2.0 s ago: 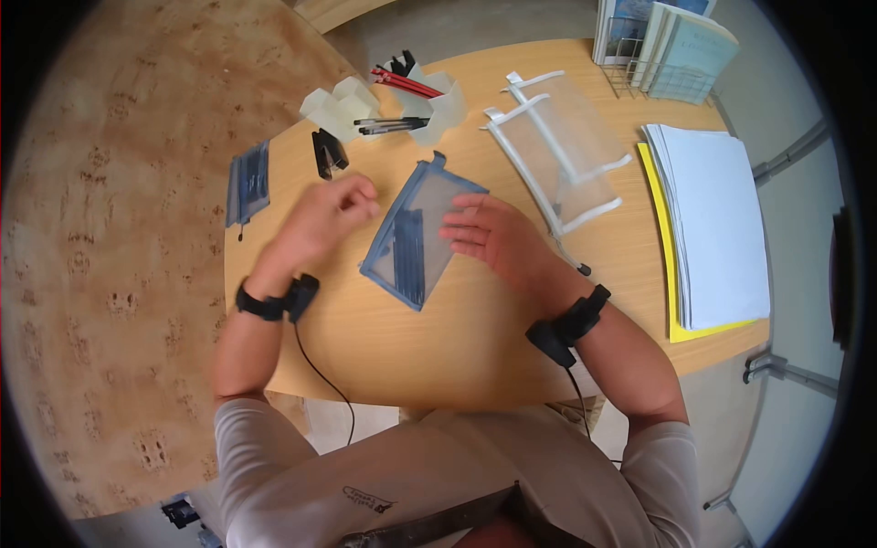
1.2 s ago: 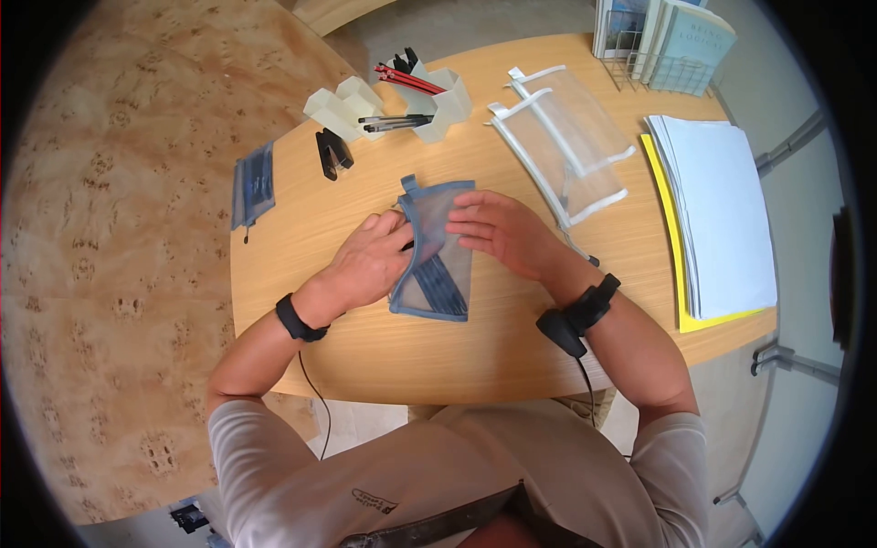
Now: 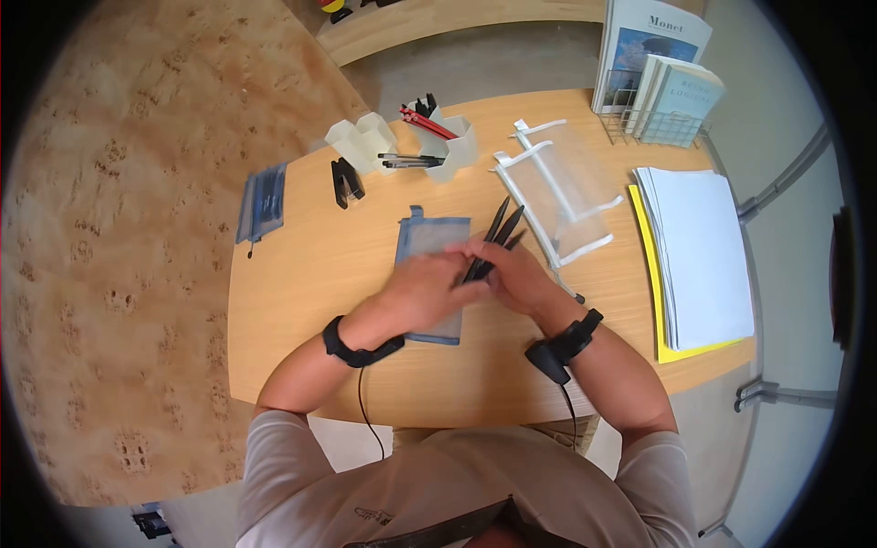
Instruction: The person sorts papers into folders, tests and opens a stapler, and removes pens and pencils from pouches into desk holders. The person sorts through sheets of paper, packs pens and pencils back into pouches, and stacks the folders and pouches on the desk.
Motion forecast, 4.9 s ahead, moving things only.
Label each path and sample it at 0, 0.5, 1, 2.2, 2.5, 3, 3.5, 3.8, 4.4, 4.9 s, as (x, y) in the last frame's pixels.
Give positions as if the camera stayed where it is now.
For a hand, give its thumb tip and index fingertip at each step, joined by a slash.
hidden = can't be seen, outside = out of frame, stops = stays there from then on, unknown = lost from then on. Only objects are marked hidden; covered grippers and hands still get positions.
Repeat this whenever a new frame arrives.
small bunch of black pens: (491, 244) (480, 267) (465, 254) (443, 247) (444, 247) (435, 251) (433, 252) (309, 132) (395, 87) (405, 103)
left hand: (478, 277)/(469, 276) (495, 243)/(500, 255) (482, 240)/(480, 242) (453, 230)/(458, 241) (456, 237)/(462, 246) (436, 239)/(450, 245) (431, 240)/(441, 245) (304, 118)/(314, 120) (401, 72)/(400, 79) (419, 89)/(419, 93)
right hand: (475, 241)/(464, 243) (463, 275)/(460, 279) (488, 222)/(459, 239) (465, 265)/(455, 266) (458, 277)/(447, 280) (459, 277)/(451, 280) (463, 272)/(453, 282) (473, 248)/(459, 262) (466, 262)/(459, 267) (465, 262)/(460, 272)

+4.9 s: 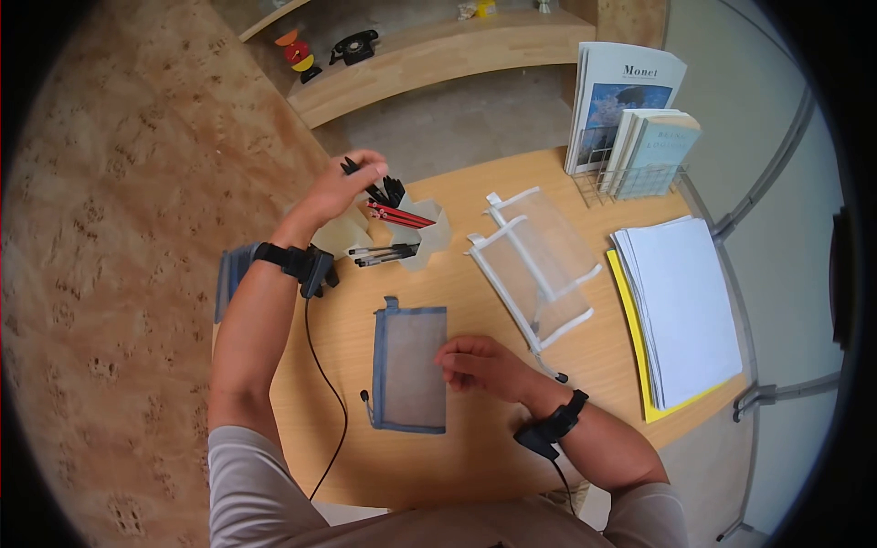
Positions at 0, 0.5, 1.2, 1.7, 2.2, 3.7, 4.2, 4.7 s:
gray mesh zipper pouch: (234, 274) (234, 274) (234, 274) (234, 274) (234, 274) (240, 281) (272, 329) (398, 402)
large bunch of black pens: (239, 282) (239, 282) (239, 282) (239, 282) (239, 282) (242, 278) (271, 327) (406, 411)
left hand: (388, 174)/(387, 175) (376, 155)/(388, 153) (367, 177)/(368, 172) (273, 279)/(270, 277) (345, 327)/(344, 334) (235, 300)/(222, 297) (260, 362)/(257, 366) (365, 418)/(362, 415)
right hand: (445, 357)/(440, 367) (443, 359)/(438, 368) (444, 360)/(437, 367) (446, 357)/(438, 362) (442, 360)/(432, 364) (442, 424)/(430, 424) (441, 420)/(431, 421) (434, 385)/(421, 357)

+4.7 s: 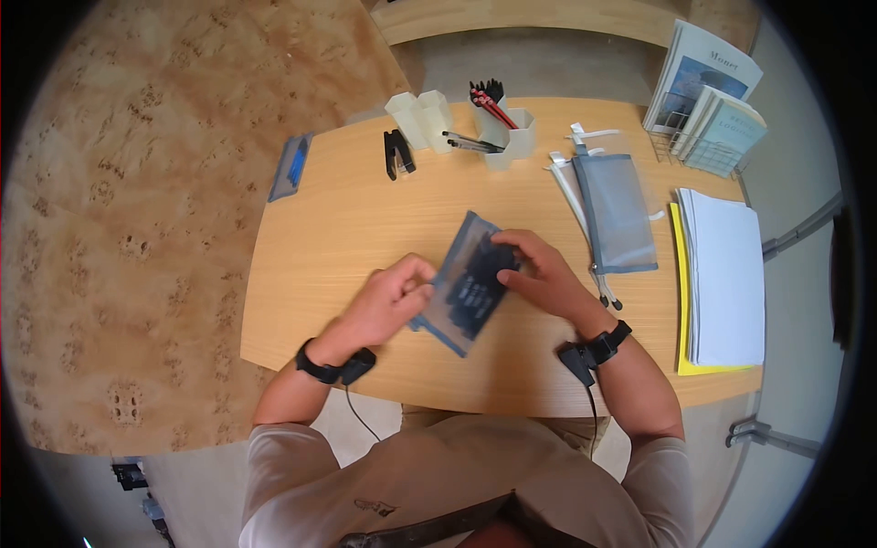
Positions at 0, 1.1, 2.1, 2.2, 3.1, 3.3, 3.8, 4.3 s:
gray mesh zipper pouch: (463, 284) (510, 235) (504, 235) (502, 235) (488, 256) (480, 259) (498, 234) (508, 248)
large bunch of black pens: (478, 284) (530, 246) (520, 244) (518, 244) (509, 266) (501, 265) (477, 224) (405, 189)
left hand: (428, 292)/(425, 289) (428, 224)/(426, 220) (481, 246)/(491, 222) (476, 246)/(484, 223) (489, 263)/(506, 250) (486, 270)/(503, 255) (486, 245)/(485, 230) (387, 167)/(387, 151)
right hand: (502, 272)/(496, 242) (555, 216)/(545, 210) (540, 227)/(537, 216) (537, 231)/(534, 217) (535, 237)/(528, 221) (540, 243)/(531, 214) (536, 245)/(526, 240) (578, 234)/(562, 217)

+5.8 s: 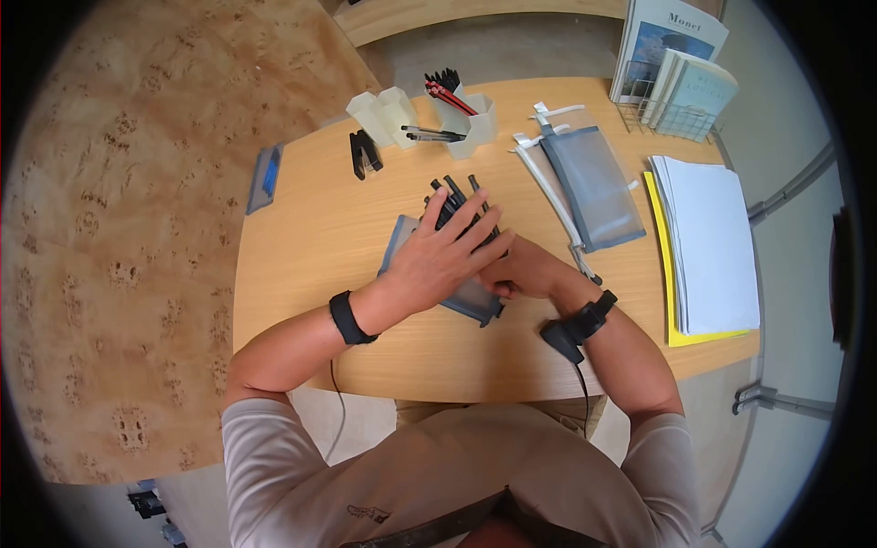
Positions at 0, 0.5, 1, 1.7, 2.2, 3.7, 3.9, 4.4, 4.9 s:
gray mesh zipper pouch: (441, 274) (441, 274) (441, 274) (441, 274) (441, 274) (441, 274) (441, 274) (441, 274) (455, 253)
large bunch of black pens: (463, 216) (443, 230) (312, 84) (338, 73) (340, 83) (360, 104) stops
gray mesh zipper pouch: (263, 178) (263, 178) (263, 178) (263, 178) (263, 178) (263, 174) (262, 188) (276, 220) (276, 220)
bunch of blue pens: (270, 174) (270, 174) (270, 174) (270, 174) (270, 174) (269, 175) (268, 186) (284, 217) (284, 217)
left hand: (476, 255)/(506, 233) (452, 243)/(456, 225) (325, 68)/(321, 69) (352, 62)/(350, 62) (358, 71)/(354, 71) (270, 201)/(264, 198) (274, 208)/(267, 212) (349, 229)/(336, 201) (414, 219)/(411, 212)
right hand: (481, 277)/(481, 277) (486, 235)/(477, 265) (477, 255)/(475, 270) (474, 261)/(475, 274) (473, 263)/(473, 276) (476, 268)/(457, 250) (475, 265)/(458, 248) (476, 272)/(458, 259) (476, 331)/(452, 334)

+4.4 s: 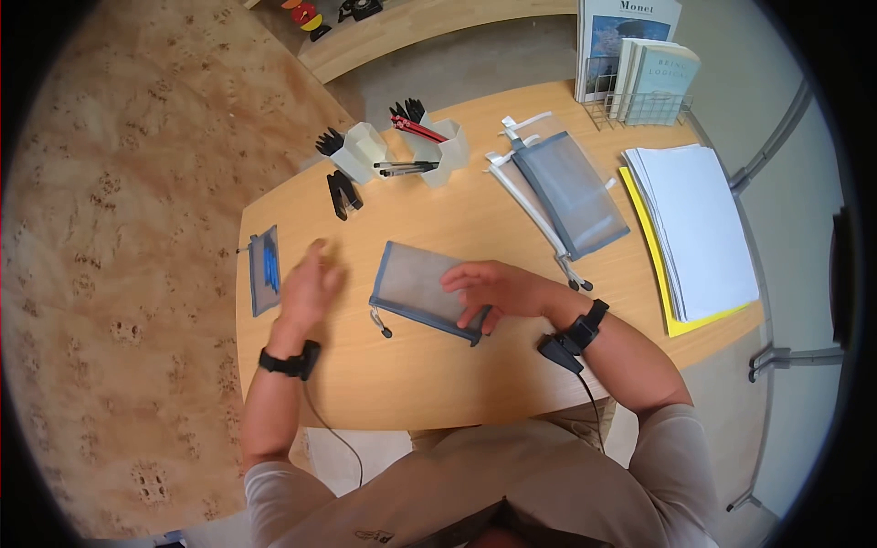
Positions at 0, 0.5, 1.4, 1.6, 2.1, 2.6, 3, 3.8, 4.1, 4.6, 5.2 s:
gray mesh zipper pouch: (430, 290) (445, 281) (548, 192) stops
gray mesh zipper pouch: (265, 270) (265, 270) (259, 255) (266, 276) (339, 326) (392, 333) (409, 333) (415, 272) (419, 268) (460, 254) (437, 278)
bunch of blue pens: (271, 266) (271, 266) (265, 251) (271, 271) (350, 340) (380, 357) (391, 359) (363, 307) (362, 299) (364, 307) (367, 317)
left hand: (337, 271)/(322, 245) (398, 254)/(394, 247) (275, 257)/(256, 253) (265, 285)/(255, 294) (325, 328)/(316, 328) (415, 276)/(412, 266) (420, 260)/(426, 256) (400, 271)/(390, 272) (400, 264)/(394, 266) (416, 273)/(411, 268) (401, 264)/(398, 262)
right hand: (465, 298)/(446, 287) (472, 356)/(450, 361) (474, 249)/(489, 266) (471, 248)/(487, 265) (423, 260)/(426, 256) (419, 290)/(413, 236) (433, 276)/(437, 267) (468, 203)/(474, 187) (434, 270)/(427, 263) (451, 278)/(459, 276) (434, 297)/(425, 288)

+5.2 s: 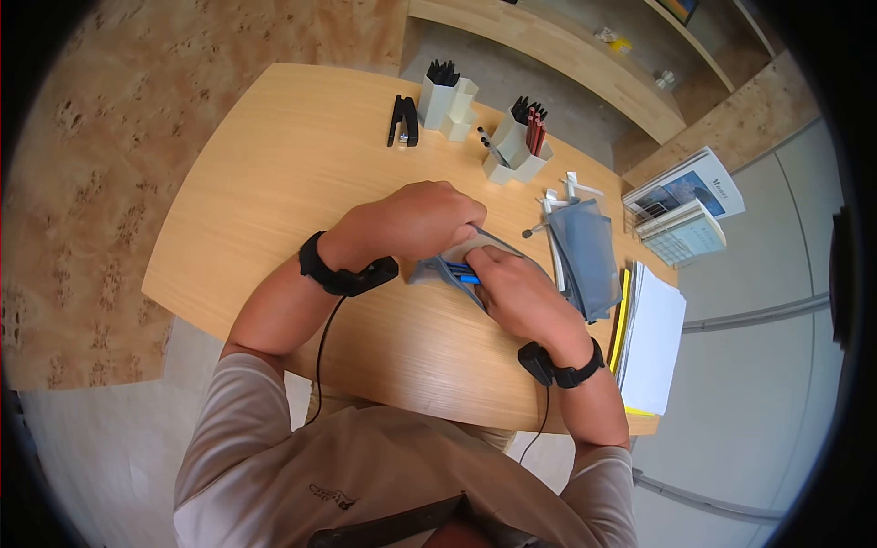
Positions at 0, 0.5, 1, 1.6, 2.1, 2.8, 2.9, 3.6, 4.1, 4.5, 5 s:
gray mesh zipper pouch: (469, 263) (464, 274) (471, 296) (469, 309) stops
bunch of blue pens: (466, 274) (456, 287) (568, 232) (532, 227) (506, 241) (565, 68) (543, 53) (480, 54) (466, 63) (458, 78) (458, 78)
left hand: (467, 234)/(460, 229) (460, 256)/(458, 246) (476, 247)/(472, 244) (502, 249)/(489, 232) (505, 254)/(490, 244) (456, 223)/(449, 232) stops
right hand: (480, 283)/(477, 269) (480, 294)/(475, 276) (579, 214)/(577, 201) (557, 208)/(561, 194) (511, 257)/(509, 225) (561, 47)/(555, 60) (534, 36)/(534, 51) (462, 57)/(485, 60) (448, 64)/(465, 77) (450, 60)/(470, 73) (542, 125)/(537, 131)

